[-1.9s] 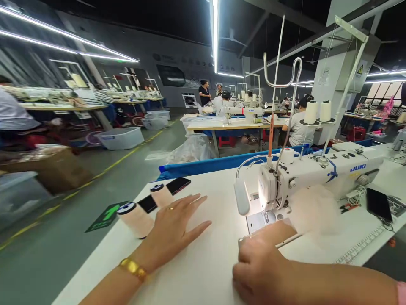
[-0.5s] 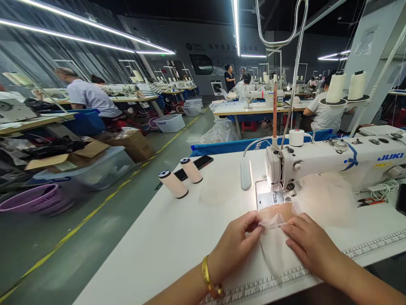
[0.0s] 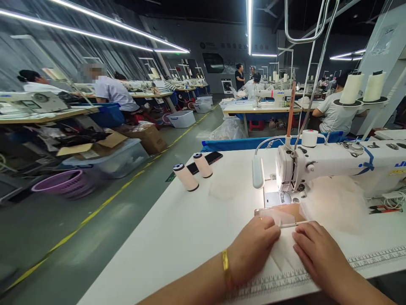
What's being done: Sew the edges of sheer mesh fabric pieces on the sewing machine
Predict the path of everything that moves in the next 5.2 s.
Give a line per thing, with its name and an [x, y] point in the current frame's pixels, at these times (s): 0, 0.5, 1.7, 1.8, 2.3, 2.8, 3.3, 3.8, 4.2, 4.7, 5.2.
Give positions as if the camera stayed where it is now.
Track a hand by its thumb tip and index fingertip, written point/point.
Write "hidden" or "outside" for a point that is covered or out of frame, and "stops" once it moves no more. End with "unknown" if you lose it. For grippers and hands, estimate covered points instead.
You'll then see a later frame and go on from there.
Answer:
sheer pale pink mesh fabric piece: [283, 246] [278, 243] [284, 235] [284, 236] [284, 238] [286, 239] [286, 239] [287, 232] [287, 226] [287, 220] [288, 219]
left hand: [274, 235]/[273, 249] [273, 224]/[261, 221] [283, 215]/[278, 221] [284, 214]/[282, 217] [283, 217]/[275, 221] [284, 218]/[278, 219] [286, 220]/[273, 227] [279, 214]/[280, 224] [280, 215]/[283, 220] [279, 215]/[281, 215] [279, 214]/[283, 212]
right hand: [299, 241]/[292, 241] [305, 257]/[297, 255] [282, 213]/[286, 219] [283, 214]/[286, 219] [284, 212]/[286, 221] [283, 212]/[285, 220] [284, 214]/[290, 222] [287, 208]/[288, 211] [291, 208]/[286, 217] [295, 205]/[284, 202] [294, 205]/[284, 201]

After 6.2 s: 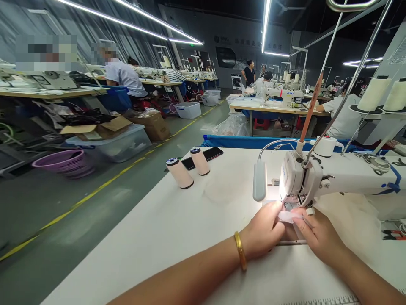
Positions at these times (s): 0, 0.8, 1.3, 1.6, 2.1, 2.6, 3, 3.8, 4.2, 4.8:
sheer pale pink mesh fabric piece: [287, 218] [286, 223] [287, 227] [286, 225] [286, 219] [285, 226] [286, 224] [286, 223] [285, 220] [284, 216]
left hand: [279, 221]/[279, 222] [287, 227]/[277, 237] [281, 243]/[285, 251] [276, 233]/[284, 241] [285, 217]/[284, 229] [275, 234]/[285, 242] [276, 228]/[284, 234] unknown
right hand: [298, 216]/[290, 222] [296, 221]/[297, 234] [291, 239]/[298, 249] [292, 229]/[298, 241] [292, 223]/[285, 221] [301, 241]/[287, 245] [302, 233]/[290, 238] [303, 231]/[284, 229] [301, 226]/[284, 222] [300, 222]/[285, 214]

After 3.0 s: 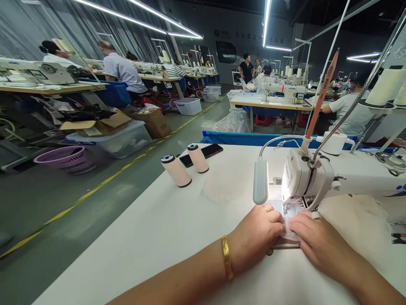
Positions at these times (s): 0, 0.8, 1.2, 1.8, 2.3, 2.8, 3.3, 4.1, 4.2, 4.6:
sheer pale pink mesh fabric piece: [288, 225] [288, 225] [287, 221] [287, 217] [283, 222] [288, 228] [291, 230] [288, 227] [288, 224] [286, 221]
right hand: [305, 236]/[292, 241] [306, 234]/[286, 230] [304, 228]/[287, 223] [303, 224]/[287, 214] [302, 227]/[287, 220] [302, 234]/[297, 246] [307, 231]/[296, 237] [302, 233]/[291, 241] [302, 231]/[289, 237] [301, 233]/[289, 238]

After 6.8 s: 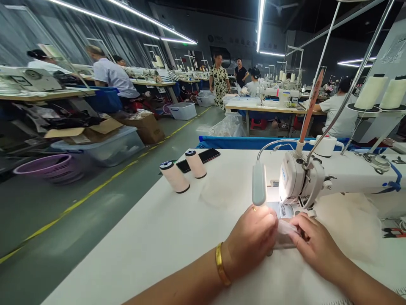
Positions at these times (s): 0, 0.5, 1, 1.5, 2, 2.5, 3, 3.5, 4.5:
sheer pale pink mesh fabric piece: [285, 233] [286, 240] [286, 240] [285, 242] [285, 241] [286, 242] [286, 243] [285, 244] [297, 273]
left hand: [272, 224]/[276, 232] [280, 228]/[291, 224] [278, 227]/[291, 227] [278, 229]/[290, 228] [278, 226]/[288, 228] [279, 227]/[292, 227] [281, 227]/[291, 228] [278, 227]/[282, 235] [282, 244]/[280, 256]
right hand: [291, 231]/[290, 235] [293, 232]/[294, 242] [293, 232]/[298, 245] [292, 233]/[296, 246] [290, 233]/[295, 247] [290, 233]/[294, 246] [290, 233]/[295, 246] [290, 234]/[292, 241] [297, 240]/[300, 246]

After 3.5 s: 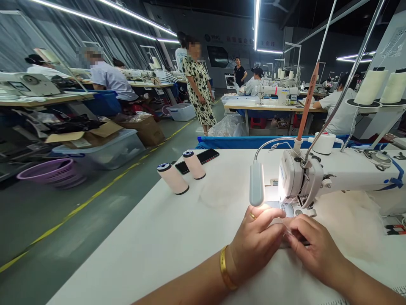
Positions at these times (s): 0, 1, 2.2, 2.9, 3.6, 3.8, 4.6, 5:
sheer pale pink mesh fabric piece: [285, 244] [298, 272] [290, 235] [290, 232] [291, 217] [290, 221] [286, 229] [285, 227]
left hand: [278, 226]/[282, 235] [283, 244]/[280, 255] [284, 234]/[287, 230] [282, 232]/[286, 228] [283, 227]/[281, 226] [281, 223]/[284, 230] [278, 224]/[284, 231] [278, 223]/[283, 228]
right hand: [290, 234]/[293, 241] [298, 239]/[301, 245] [299, 224]/[289, 227] [300, 221]/[291, 227] [300, 213]/[295, 222] [297, 225]/[297, 237] [293, 241]/[294, 241] [293, 236]/[289, 236]

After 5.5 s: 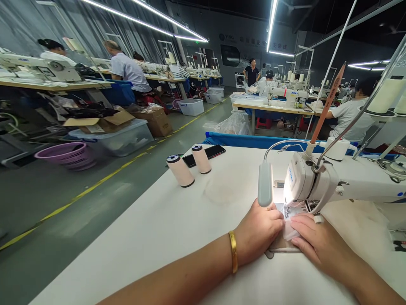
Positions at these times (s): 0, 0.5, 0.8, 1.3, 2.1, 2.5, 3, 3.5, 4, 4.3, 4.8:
sheer pale pink mesh fabric piece: [289, 228] [289, 223] [287, 222] [286, 216] [289, 224] [286, 225] [287, 225] [285, 224] [283, 219] stops
left hand: [279, 223]/[284, 230] [280, 219]/[283, 222] [278, 221]/[278, 219] [281, 228]/[276, 225] [286, 245]/[282, 248] [282, 230]/[281, 240] [286, 239]/[289, 244] [284, 241]/[289, 248] [283, 238]/[287, 245] stops
right hand: [297, 237]/[290, 232] [298, 231]/[290, 220] [299, 231]/[291, 224] [302, 231]/[293, 225] [301, 228]/[292, 228] [304, 238]/[289, 238] [302, 236]/[289, 239] [303, 234]/[293, 242] [303, 228]/[289, 223] [303, 232]/[288, 232] [301, 232]/[289, 235]

